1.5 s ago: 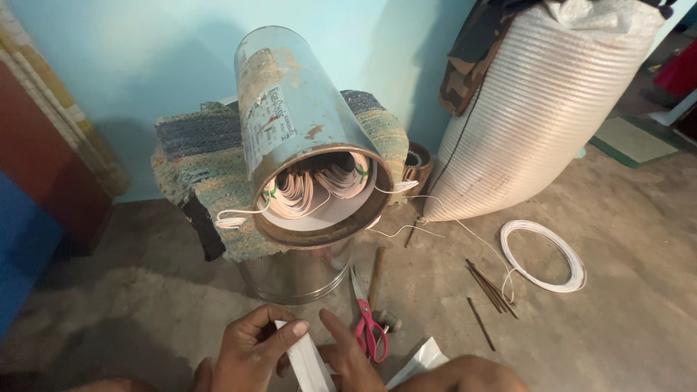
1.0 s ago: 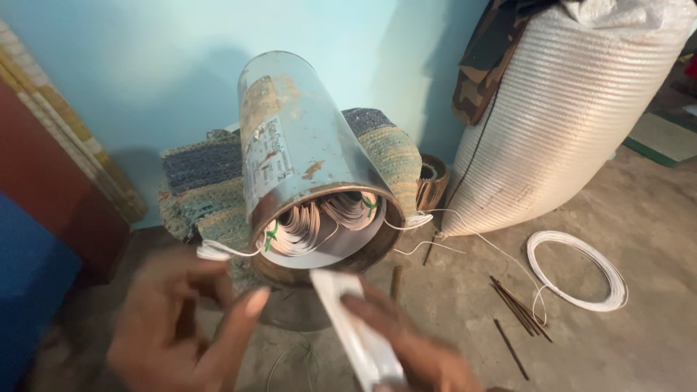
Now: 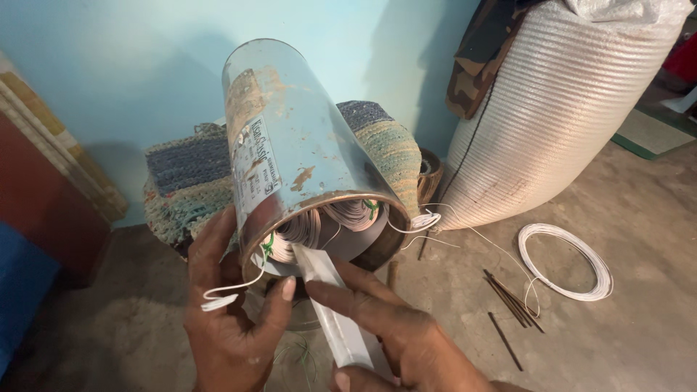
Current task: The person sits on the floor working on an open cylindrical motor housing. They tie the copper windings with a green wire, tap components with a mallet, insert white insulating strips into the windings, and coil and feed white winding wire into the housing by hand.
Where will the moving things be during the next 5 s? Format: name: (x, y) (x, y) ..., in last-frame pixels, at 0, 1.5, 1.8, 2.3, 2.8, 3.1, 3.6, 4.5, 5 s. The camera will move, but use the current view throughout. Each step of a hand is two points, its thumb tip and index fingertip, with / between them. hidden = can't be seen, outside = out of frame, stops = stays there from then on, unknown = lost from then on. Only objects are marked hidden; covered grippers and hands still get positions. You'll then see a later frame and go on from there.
white insulating strip: (351, 332) (384, 326) (368, 328) (344, 375) (347, 382) (347, 379) (348, 356) (373, 317) (370, 321)
left hand: (285, 281)/(225, 213) (296, 284)/(233, 213) (290, 299)/(242, 261) (321, 347)/(331, 332) (328, 353)/(338, 337) (312, 342)/(316, 321) (280, 321)/(287, 310) (298, 311)/(306, 302) (304, 316)/(311, 307)
right hand: (341, 362)/(318, 294) (350, 303)/(312, 249) (355, 356)/(323, 277) (361, 376)/(357, 337) (320, 390)/(317, 354) (320, 389)/(317, 352) (343, 388)/(332, 328) (342, 303)/(312, 234) (335, 304)/(301, 243)

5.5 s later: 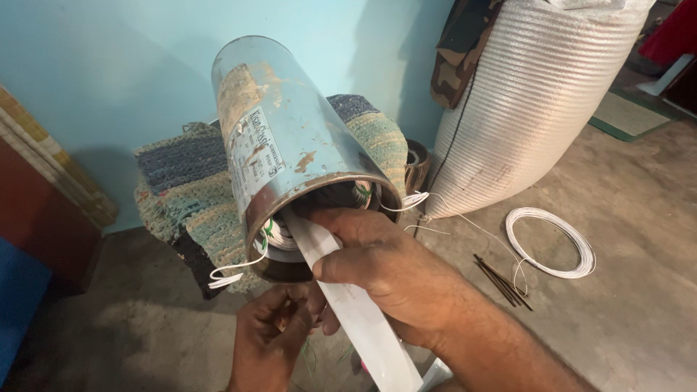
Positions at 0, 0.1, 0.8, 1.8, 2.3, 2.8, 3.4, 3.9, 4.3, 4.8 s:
white insulating strip: (351, 299) (344, 296) (330, 294) (304, 218) (300, 218) (307, 225) stops
white insulating strip: (436, 375) (436, 375) (436, 375) (436, 375) (436, 375) (436, 375) (412, 380) (398, 339) (357, 368) (346, 370)
left hand: (308, 310)/(317, 299) (310, 313)/(317, 304) (325, 314)/(335, 299) (321, 317)/(325, 301) (321, 319)/(318, 307) (306, 302)/(313, 294) (311, 301)/(316, 291) (284, 308)/(291, 280) (319, 351)/(326, 288) (318, 331)/(327, 289)
right hand: (327, 269)/(295, 245) (322, 267)/(295, 242) (291, 233)/(288, 237) (293, 258)/(299, 233) (293, 262)/(296, 233) (356, 300)/(346, 294) (434, 342)/(426, 339) (435, 342)/(416, 312) (385, 367)/(382, 355) outside/(345, 348)

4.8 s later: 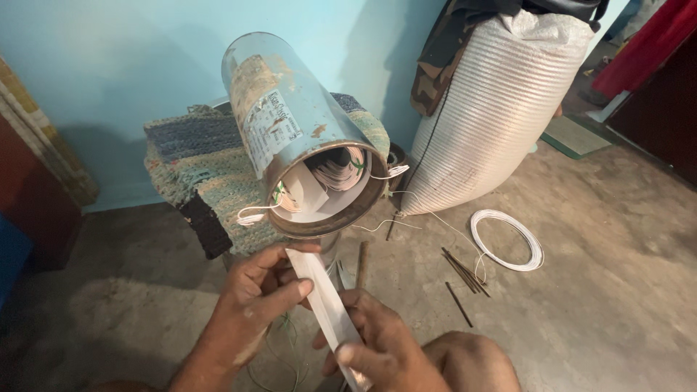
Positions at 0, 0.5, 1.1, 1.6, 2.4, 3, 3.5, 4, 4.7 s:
blue cylindrical motor housing: (296, 133) (296, 133) (303, 134) (328, 137) stops
white insulating strip: (330, 314) (339, 319) (317, 321) (317, 325) (404, 280) (428, 228) (424, 227) (428, 229) (413, 235)
left hand: (306, 286)/(314, 253) (292, 207)/(257, 150) (292, 171)/(311, 127) (333, 166)/(379, 136) (363, 146)/(392, 131) (349, 157)/(386, 123) (349, 155)/(384, 123) stops
right hand: (337, 344)/(327, 306) (344, 362)/(335, 325) (311, 331)/(304, 308) (326, 291)/(293, 299) (420, 314)/(395, 251) (403, 231)/(340, 191) (401, 227)/(341, 184) (399, 227)/(342, 181) (366, 216)/(331, 189)

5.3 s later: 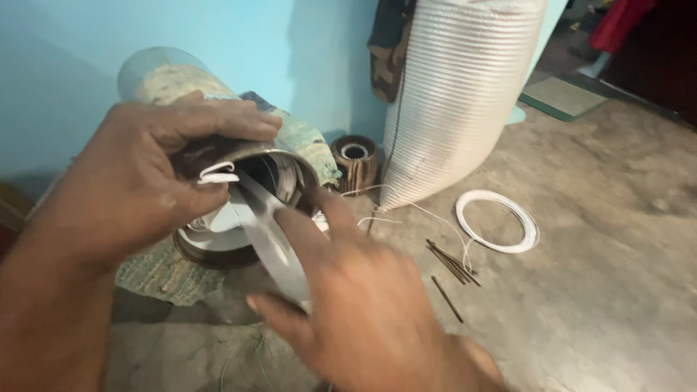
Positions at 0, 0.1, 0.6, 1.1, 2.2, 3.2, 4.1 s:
blue cylindrical motor housing: (212, 158) (215, 158) (219, 159) (220, 159) (208, 154) (211, 152) (194, 154)
white insulating strip: (272, 237) (272, 237) (262, 221) (253, 188) (234, 192) (229, 191) (231, 196)
left hand: (227, 193)/(264, 131) (223, 195)/(256, 134) (228, 191)/(264, 137) (228, 193)/(263, 138) (202, 199)/(208, 149) (197, 234)/(171, 140) (243, 296)/(215, 289)
right hand: (266, 303)/(282, 211) (276, 324)/(293, 234) (284, 279)/(286, 242) (257, 244)/(258, 218) (260, 240)/(247, 211) (256, 250)/(244, 211) (352, 282)/(349, 273)

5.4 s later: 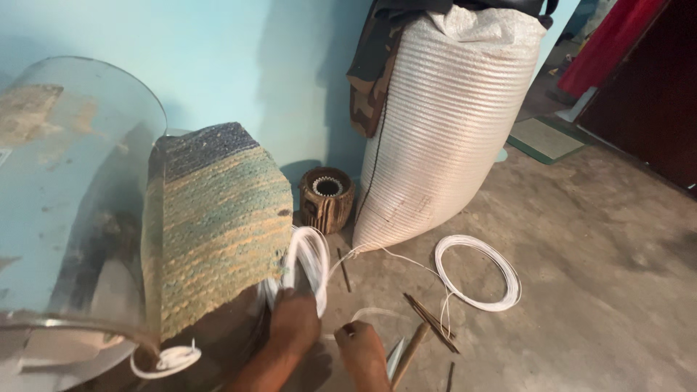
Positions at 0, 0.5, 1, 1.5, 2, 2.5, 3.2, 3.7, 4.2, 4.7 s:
small white wire coil: (308, 270) (327, 320) (311, 319) (311, 317) (307, 318) (301, 289) stops
medium white wire coil: hidden hidden hidden hidden hidden (310, 356) (301, 382) (298, 368) (288, 375) (288, 368)
left hand: (311, 320)/(308, 313) (318, 382)/(319, 360) (325, 375)/(321, 375) (324, 360)/(326, 358) (331, 363)/(313, 353) (307, 319)/(291, 304) (305, 305)/(304, 303) (324, 361)/(308, 337) outside/(300, 363) (292, 376)/(289, 353)
right hand: (338, 329)/(343, 333) (351, 337)/(345, 340) (351, 331)/(343, 319) (373, 331)/(369, 330) (365, 330)/(360, 331) (328, 343)/(325, 345) outside (315, 374)/(309, 381) (319, 358)/(301, 358) (303, 357)/(283, 353)

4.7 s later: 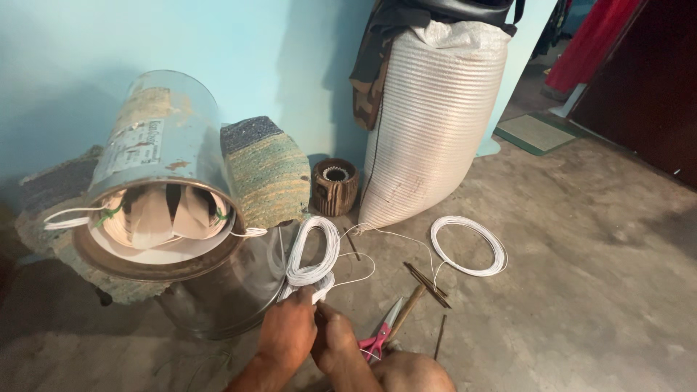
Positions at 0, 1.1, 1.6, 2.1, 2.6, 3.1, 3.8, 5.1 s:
medium white wire coil: (309, 289) (312, 294) (200, 357) stops
large white wire coil: hidden outside outside (249, 380) (233, 375) (212, 357) outside outside
left hand: (310, 309)/(308, 293) (326, 319)/(324, 296) (287, 375)/(313, 354) (238, 339)/(252, 355) (220, 339)/(242, 351) (149, 327)/(184, 344) (209, 363)/(217, 379) outside
right hand: (318, 302)/(302, 299) outside outside/(283, 380) (285, 335)/(283, 333) (284, 332)/(290, 319) (290, 305)/(275, 295) outside/(241, 346) outside/(226, 363)

